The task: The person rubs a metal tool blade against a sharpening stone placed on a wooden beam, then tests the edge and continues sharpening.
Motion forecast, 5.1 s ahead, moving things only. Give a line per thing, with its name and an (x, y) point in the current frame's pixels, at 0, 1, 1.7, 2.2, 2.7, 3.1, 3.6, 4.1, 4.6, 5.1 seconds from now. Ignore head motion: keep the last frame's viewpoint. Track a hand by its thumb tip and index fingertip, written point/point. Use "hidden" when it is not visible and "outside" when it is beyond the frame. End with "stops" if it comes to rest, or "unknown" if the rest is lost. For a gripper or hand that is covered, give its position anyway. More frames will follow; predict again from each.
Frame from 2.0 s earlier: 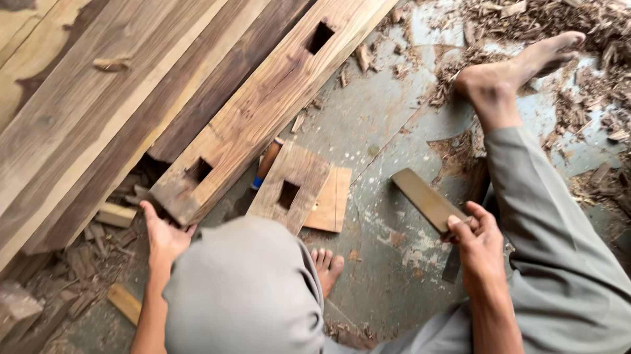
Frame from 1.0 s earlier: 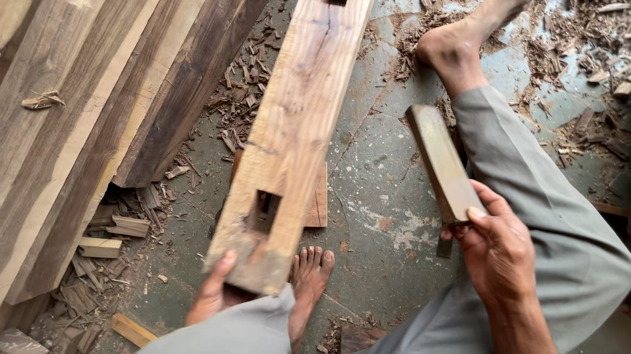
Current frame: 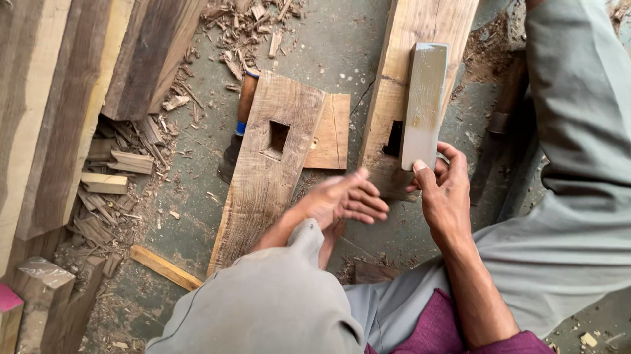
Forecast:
rectangular sharpening stone: (425, 106) (396, 116) stops
large chisel with dark wooden handle: (498, 123) (498, 123) (498, 123) (500, 121) outside outside (465, 214) (442, 221) (453, 209) (474, 189)
right hand: (419, 160)/(432, 143) (546, 212)/(576, 189) (457, 184)/(476, 156) (480, 74)/(509, 33) outside outside (462, 308)/(458, 290) (450, 290)/(474, 263) (461, 276)/(483, 263) (482, 252)/(488, 215)

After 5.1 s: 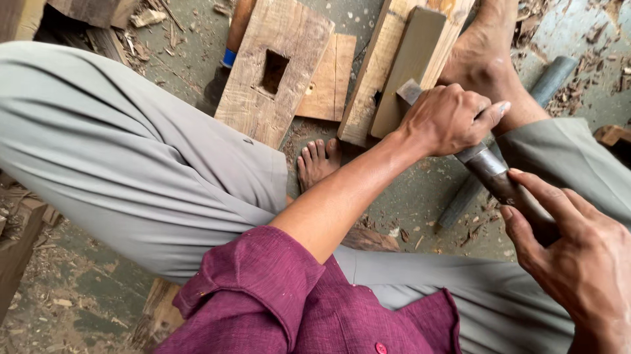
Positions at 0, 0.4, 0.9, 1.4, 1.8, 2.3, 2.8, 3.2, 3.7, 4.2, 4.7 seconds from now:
large chisel with dark wooden handle: (477, 159) (479, 161) (458, 201) (453, 185) (466, 122) (441, 152) (423, 201) (445, 145) (466, 110) (451, 167) (431, 205)
left hand: (499, 108)/(469, 130) (493, 110)/(468, 129) (475, 136)/(453, 157) (479, 125)/(454, 146) (501, 67)/(471, 85) (476, 106)/(449, 119) (460, 150)/(430, 160) (496, 98)/(457, 110) (520, 61)/(474, 78) (510, 135)/(455, 140) (489, 161)/(439, 173)
right hand: (501, 213)/(513, 175) (499, 207)/(514, 177) (484, 248)/(488, 209) (474, 240)/(477, 199) (478, 178)/(492, 139) (449, 207)/(464, 171) (425, 244)/(442, 206) (452, 199)/(469, 160) (469, 170)/(486, 141) (450, 214)/(469, 182) (434, 250)/(450, 216)

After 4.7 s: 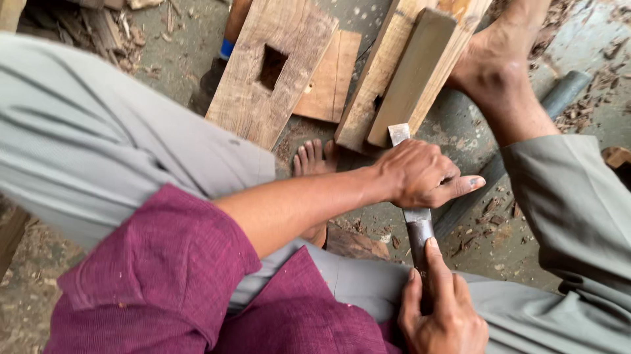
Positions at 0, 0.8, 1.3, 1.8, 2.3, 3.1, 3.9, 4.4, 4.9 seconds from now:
large chisel with dark wooden handle: (418, 221) (426, 177) (413, 227) (420, 184) (445, 129) (434, 148) (432, 174) (445, 123) (422, 168)
left hand: (480, 181)/(430, 188) (488, 140)/(438, 149) (464, 179)/(428, 186) (471, 138)/(435, 150) (489, 91)/(458, 99) (481, 110)/(447, 117) (475, 131)/(442, 139) (488, 82)/(470, 85) (463, 129)/(435, 131)
right hand: (418, 268)/(436, 235) (426, 235)/(445, 200) (411, 272)/(429, 237) (419, 245)/(438, 205) (439, 188)/(464, 151) (433, 208)/(456, 166) (429, 233)/(451, 192) (439, 184)/(467, 146) (417, 222)/(442, 186)

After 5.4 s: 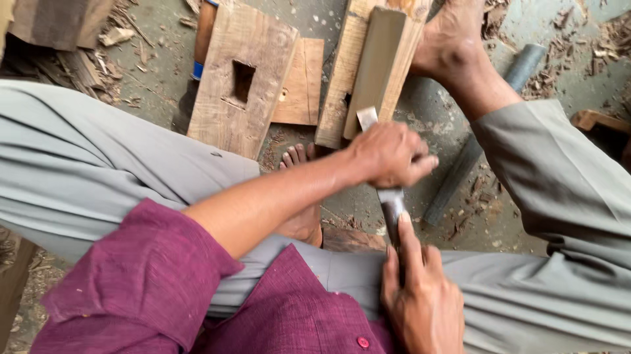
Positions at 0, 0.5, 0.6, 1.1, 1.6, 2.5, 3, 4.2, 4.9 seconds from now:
large chisel with dark wooden handle: (391, 200) (396, 154) (391, 188) (415, 137) (396, 169) (395, 187) stops
left hand: (437, 155)/(409, 159) (449, 118)/(409, 119) (441, 154)/(406, 154) (463, 99)/(429, 110) (441, 128)/(408, 138) (441, 148)/(409, 156) stops
right hand: (389, 245)/(406, 205) (395, 204)/(413, 165) (388, 241)/(406, 201) (410, 197)/(428, 156) (395, 225)/(413, 183) (395, 245)/(413, 203) stops

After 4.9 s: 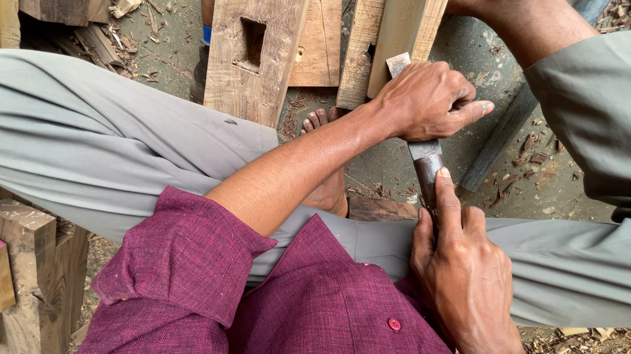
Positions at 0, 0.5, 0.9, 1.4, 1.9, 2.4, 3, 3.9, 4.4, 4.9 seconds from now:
large chisel with dark wooden handle: (426, 156) (425, 155) (455, 71) (433, 148) (429, 151) (455, 83) (449, 134) (442, 170) (440, 131) (448, 97)
right hand: (422, 218)/(445, 173) (422, 211)/(445, 168) (448, 134)/(479, 84) (428, 205)/(452, 161) (421, 208)/(448, 163) (447, 147)/(475, 94) (449, 194)/(469, 145) (444, 218)/(460, 172) (437, 191)/(458, 140) (446, 156)/(469, 104)

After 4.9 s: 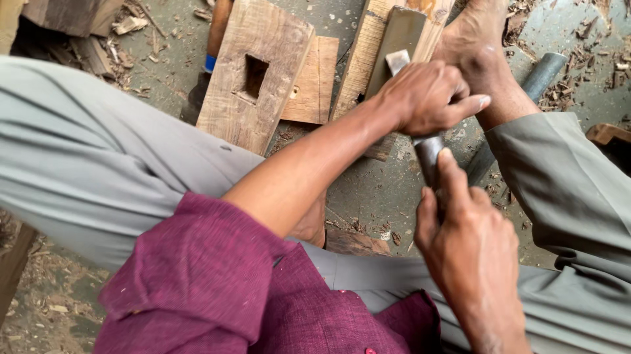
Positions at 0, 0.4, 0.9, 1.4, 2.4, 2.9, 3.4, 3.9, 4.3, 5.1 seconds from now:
large chisel with dark wooden handle: (427, 147) (405, 210) (424, 150) (413, 173) (413, 139) (412, 140) (400, 212) (419, 131) (425, 128) (437, 171)
left hand: (483, 103)/(437, 118) (457, 164)/(417, 177) (478, 110)/(433, 124) (466, 136)/(426, 146) (473, 96)/(436, 104) (473, 105)/(438, 110) (449, 175)/(416, 180) (469, 89)/(437, 100) (479, 90)/(451, 90) (486, 128)/(455, 138)
right hand: (425, 198)/(445, 155) (403, 259)/(423, 214) (424, 205)/(443, 163) (409, 222)/(430, 182) (414, 194)/(438, 151) (407, 194)/(434, 153) (397, 260)/(418, 215) (416, 188)/(443, 145) (423, 184)/(450, 140) (436, 224)/(455, 180)

